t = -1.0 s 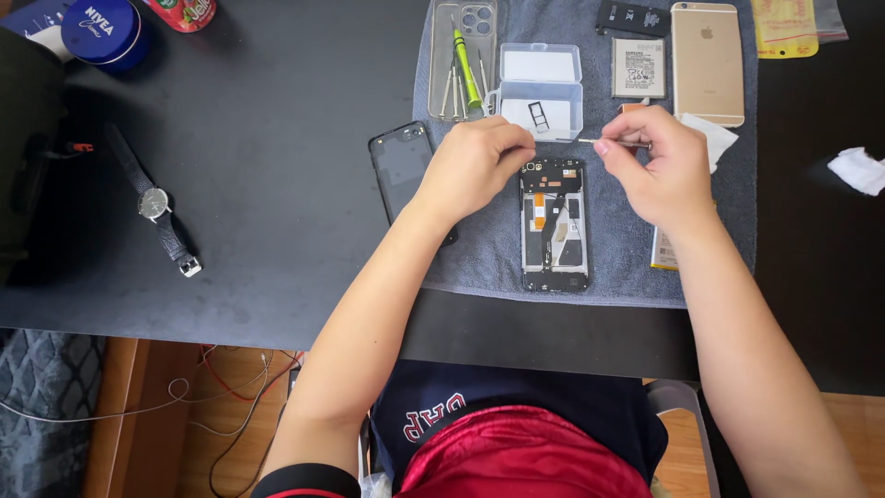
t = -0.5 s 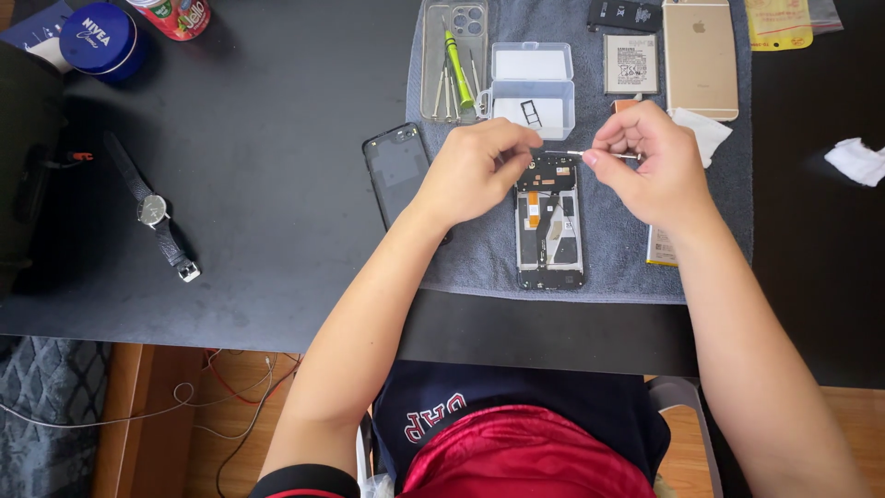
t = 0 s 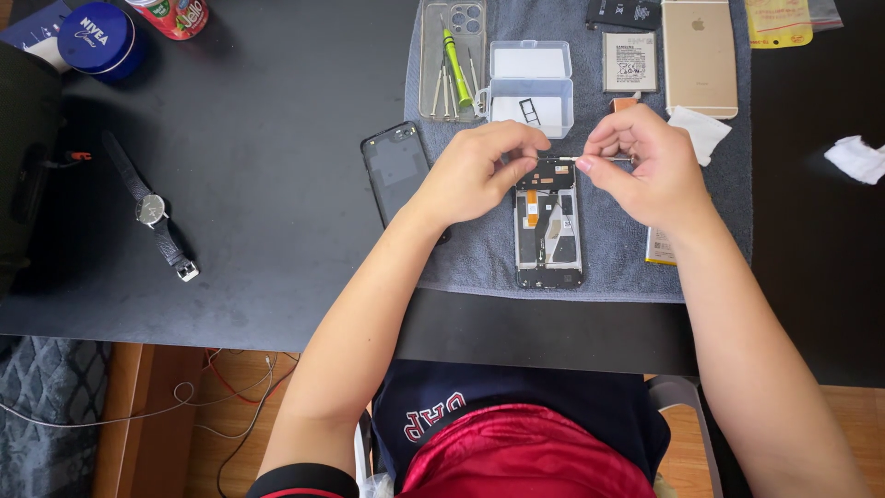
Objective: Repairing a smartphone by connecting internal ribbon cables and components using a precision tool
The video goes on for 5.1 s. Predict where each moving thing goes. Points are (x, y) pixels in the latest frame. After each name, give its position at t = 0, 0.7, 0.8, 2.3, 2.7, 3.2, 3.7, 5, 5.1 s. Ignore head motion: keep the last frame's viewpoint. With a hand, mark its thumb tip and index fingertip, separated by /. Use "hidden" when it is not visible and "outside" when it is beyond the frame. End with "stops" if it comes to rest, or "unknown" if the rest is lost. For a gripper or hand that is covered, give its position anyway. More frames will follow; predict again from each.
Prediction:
thin silver precision screwdriver: (592, 158) (588, 162) (589, 160) (567, 168) (566, 169) hidden hidden hidden hidden
left hand: (532, 160)/(547, 146) (532, 164)/(552, 152) (534, 177)/(555, 163) (530, 185)/(559, 123) (530, 175)/(555, 125) (503, 165)/(518, 155) stops
right hand: (585, 155)/(594, 138) (582, 161)/(592, 139) (581, 164)/(594, 137) (562, 155)/(558, 149) (560, 155)/(555, 150) (557, 153)/(556, 148) (562, 150)/(557, 147) stops

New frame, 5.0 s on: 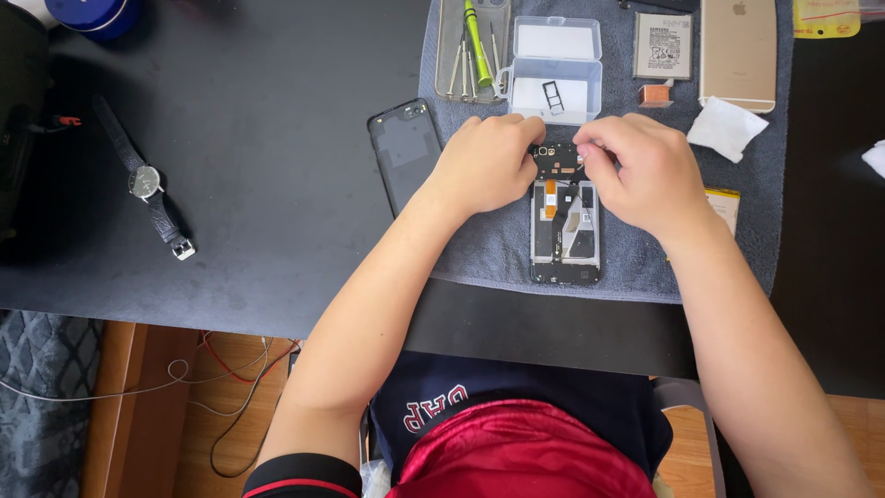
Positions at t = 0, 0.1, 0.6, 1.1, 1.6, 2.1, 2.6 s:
thin silver precision screwdriver: hidden hidden hidden hidden (634, 127) (663, 119) (639, 151)
left hand: (522, 155)/(538, 143) (523, 156)/(537, 143) (523, 157)/(536, 144) (523, 159)/(538, 144) (522, 157)/(536, 144) (548, 155)/(525, 146) (543, 184)/(532, 145)
right hand: (590, 142)/(579, 141) (590, 140)/(580, 140) (591, 134)/(580, 137) (593, 134)/(578, 132) (617, 116)/(612, 112) (653, 120)/(658, 116) (636, 159)/(635, 151)

